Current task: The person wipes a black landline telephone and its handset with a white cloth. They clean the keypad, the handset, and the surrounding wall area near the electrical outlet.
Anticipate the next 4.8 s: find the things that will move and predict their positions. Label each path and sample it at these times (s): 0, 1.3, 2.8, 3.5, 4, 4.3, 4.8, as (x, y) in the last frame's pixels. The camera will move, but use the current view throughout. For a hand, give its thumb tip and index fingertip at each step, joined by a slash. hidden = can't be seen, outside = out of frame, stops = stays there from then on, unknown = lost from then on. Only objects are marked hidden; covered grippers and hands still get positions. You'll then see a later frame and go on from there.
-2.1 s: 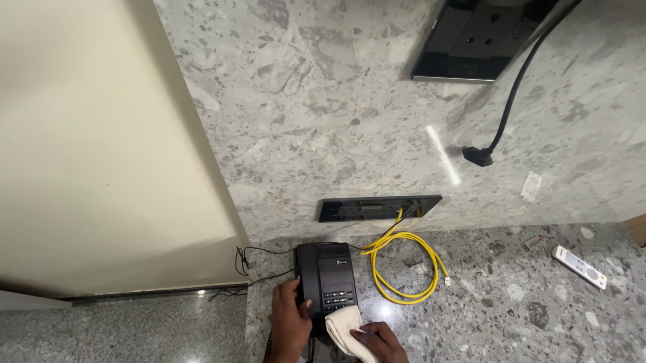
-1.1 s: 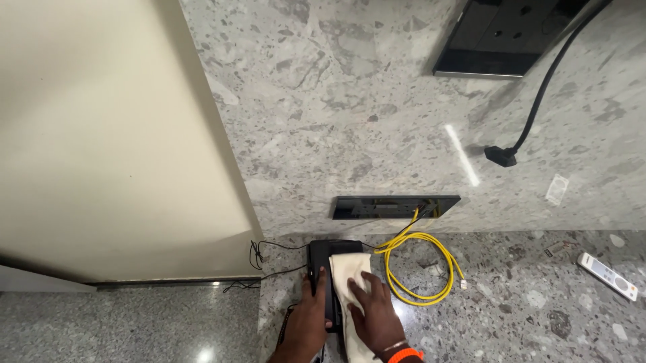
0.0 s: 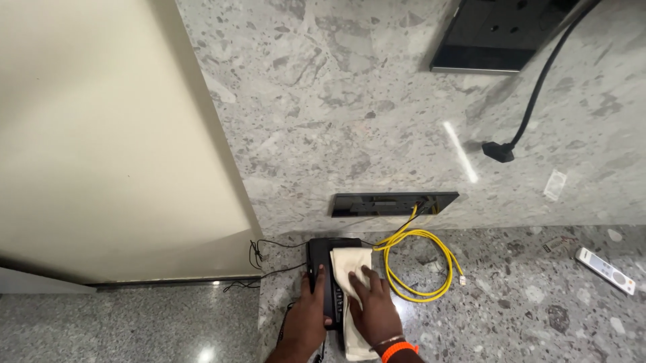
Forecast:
white cloth: (351, 290) (350, 258) (345, 240) (350, 217) (346, 223) (347, 229) (350, 241)
right hand: (351, 300)/(351, 274) (354, 269)/(352, 246) (347, 249)/(344, 228) (351, 232)/(355, 213) (349, 238)/(350, 217) (350, 240)/(349, 224) (354, 248)/(353, 234)

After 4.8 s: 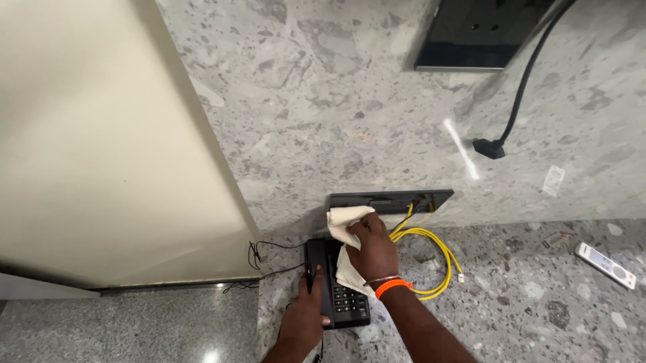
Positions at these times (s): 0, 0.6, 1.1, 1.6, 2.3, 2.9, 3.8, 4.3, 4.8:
white cloth: (347, 238) (342, 222) (353, 234) (367, 233) (338, 227) (362, 222) (419, 226) (440, 219) (436, 224)
right hand: (350, 245)/(350, 231) (347, 235)/(345, 217) (359, 244)/(357, 227) (369, 241)/(373, 220) (341, 240)/(341, 208) (364, 232)/(366, 202) (424, 216)/(432, 198) (450, 214)/(460, 197) (448, 215)/(461, 205)

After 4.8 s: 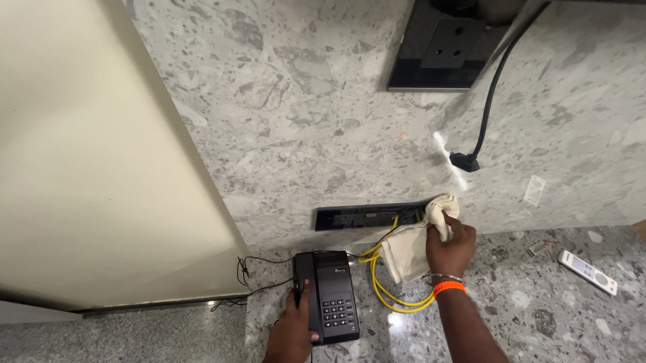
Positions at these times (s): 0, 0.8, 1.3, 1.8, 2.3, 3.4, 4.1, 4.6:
white cloth: (421, 234) (394, 257) (384, 267) (392, 264) (351, 230) (359, 230) (355, 233) (340, 233)
right hand: (432, 225)/(444, 215) (405, 243)/(415, 231) (393, 251)/(402, 238) (396, 265)/(409, 250) (351, 238)/(359, 218) (357, 238)/(365, 218) (354, 242)/(359, 221) (342, 247)/(343, 223)

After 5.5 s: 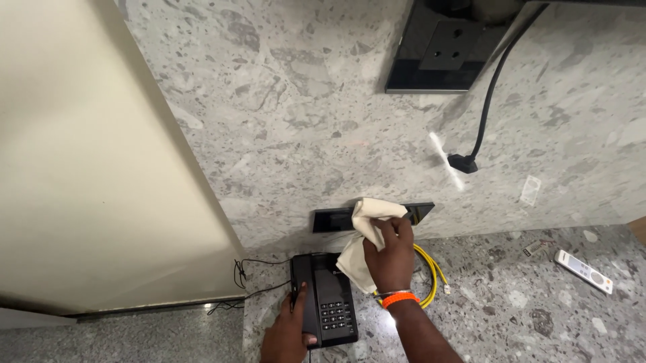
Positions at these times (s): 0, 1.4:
left hand: (316, 338)/(303, 283) (303, 318)/(303, 287)

